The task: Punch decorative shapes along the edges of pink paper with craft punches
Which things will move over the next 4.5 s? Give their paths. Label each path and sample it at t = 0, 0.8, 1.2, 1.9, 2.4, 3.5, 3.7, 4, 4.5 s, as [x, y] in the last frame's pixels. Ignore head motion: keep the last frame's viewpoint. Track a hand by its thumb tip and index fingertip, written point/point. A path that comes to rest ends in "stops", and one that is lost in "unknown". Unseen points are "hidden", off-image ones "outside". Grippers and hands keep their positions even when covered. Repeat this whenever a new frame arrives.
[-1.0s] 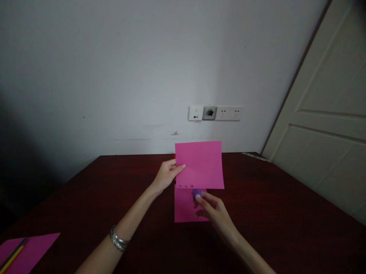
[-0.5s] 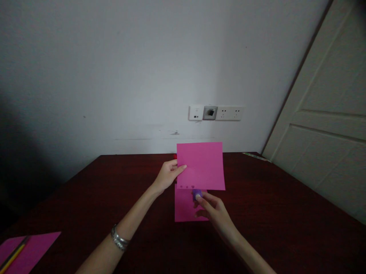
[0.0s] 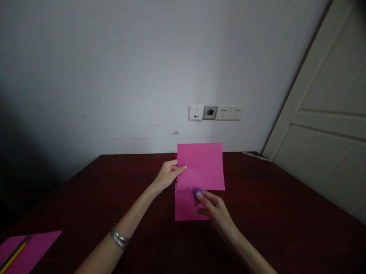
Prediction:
left hand: [187, 168]/[190, 164] [189, 170]/[191, 166] [188, 171]/[191, 169] [189, 173]/[191, 171] [189, 174]/[191, 174] [190, 176]/[189, 178] stops
right hand: [199, 196]/[194, 198] [203, 192]/[199, 201] [203, 191]/[199, 200] [203, 192]/[199, 200] [203, 192]/[200, 200] [204, 193]/[204, 204] [204, 193]/[204, 205] [204, 192]/[204, 206] [204, 192]/[202, 203]

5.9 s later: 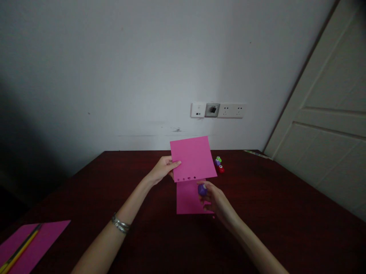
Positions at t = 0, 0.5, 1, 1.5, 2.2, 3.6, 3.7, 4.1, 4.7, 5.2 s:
pink paper sheet with punched shapes: [192, 159] [185, 173] [186, 190] [189, 193] [192, 194] stops
purple craft punch: [202, 190] [216, 179] [230, 173] [230, 172] [227, 169] stops
left hand: [181, 163]/[183, 163] [177, 175]/[178, 175] [177, 186]/[175, 190] [174, 189]/[169, 194] [177, 191]/[172, 195] [178, 156]/[175, 154] stops
right hand: [204, 185]/[198, 184] [211, 180]/[214, 177] [227, 172]/[228, 172] [229, 171]/[232, 170] [226, 171]/[230, 167] [214, 183]/[212, 184] stops

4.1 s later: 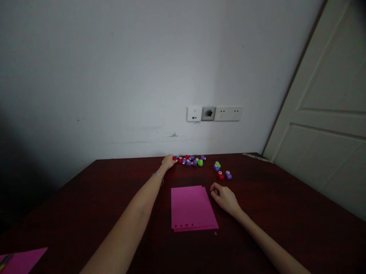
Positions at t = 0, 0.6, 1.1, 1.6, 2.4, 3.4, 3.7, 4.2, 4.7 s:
red craft punch: [174, 159] [175, 159] [174, 159] [180, 161] [194, 202] [205, 195] stops
left hand: [177, 162]/[174, 161] [176, 163]/[175, 161] [176, 160]/[174, 159] [181, 164]/[179, 159] [191, 202]/[197, 196] [173, 184]/[175, 181] [171, 188]/[176, 184] [175, 187]/[177, 186] [179, 188]/[176, 182]
right hand: [214, 192]/[213, 193] [214, 192]/[213, 193] [214, 192]/[213, 193] [214, 193]/[213, 193] [209, 189]/[206, 192] [206, 188]/[200, 194] stops

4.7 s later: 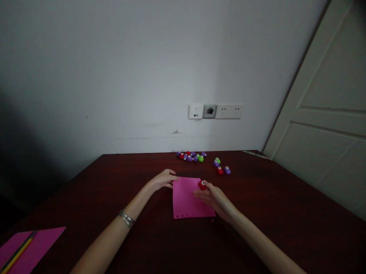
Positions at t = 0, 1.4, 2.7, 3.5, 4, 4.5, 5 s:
pink paper sheet with punched shapes: [190, 196] [188, 179] [185, 156] [191, 161] [192, 163] [193, 166] [193, 167]
left hand: [180, 180]/[178, 175] [176, 170]/[178, 167] [178, 164]/[178, 163] [184, 169]/[185, 168] [185, 172]/[186, 171] [185, 174]/[185, 176] [185, 175]/[185, 176]
right hand: [204, 181]/[199, 187] [207, 180]/[203, 182] [200, 188]/[197, 187] [198, 189]/[196, 188] [200, 187]/[197, 188] [201, 184]/[199, 190] [201, 184]/[200, 190]

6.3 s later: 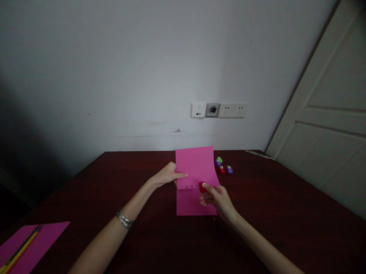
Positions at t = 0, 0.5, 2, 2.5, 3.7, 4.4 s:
right hand: [204, 185]/[201, 196] [203, 185]/[202, 198] [204, 186]/[208, 203] [204, 186]/[209, 204] [205, 185]/[209, 194] [206, 184]/[203, 195]

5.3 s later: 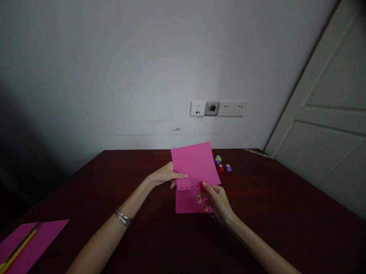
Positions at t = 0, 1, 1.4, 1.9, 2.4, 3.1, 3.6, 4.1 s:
pink paper sheet with punched shapes: [194, 166] [194, 167] [194, 167] [195, 168] [195, 169] [192, 165] [187, 159] [186, 170]
red craft punch: [203, 186] [203, 188] [203, 189] [203, 190] [203, 190] [203, 187] [199, 188] [212, 181]
left hand: [188, 177]/[188, 174] [187, 180]/[186, 180] [187, 180]/[185, 180] [188, 181]/[186, 180] [188, 181]/[185, 180] [187, 178]/[186, 176] [182, 172]/[182, 169] [179, 181]/[181, 177]
right hand: [203, 183]/[199, 195] [203, 184]/[199, 198] [203, 184]/[198, 198] [203, 184]/[199, 199] [203, 184]/[199, 200] [203, 184]/[200, 191] [198, 189]/[197, 186] [211, 175]/[207, 180]

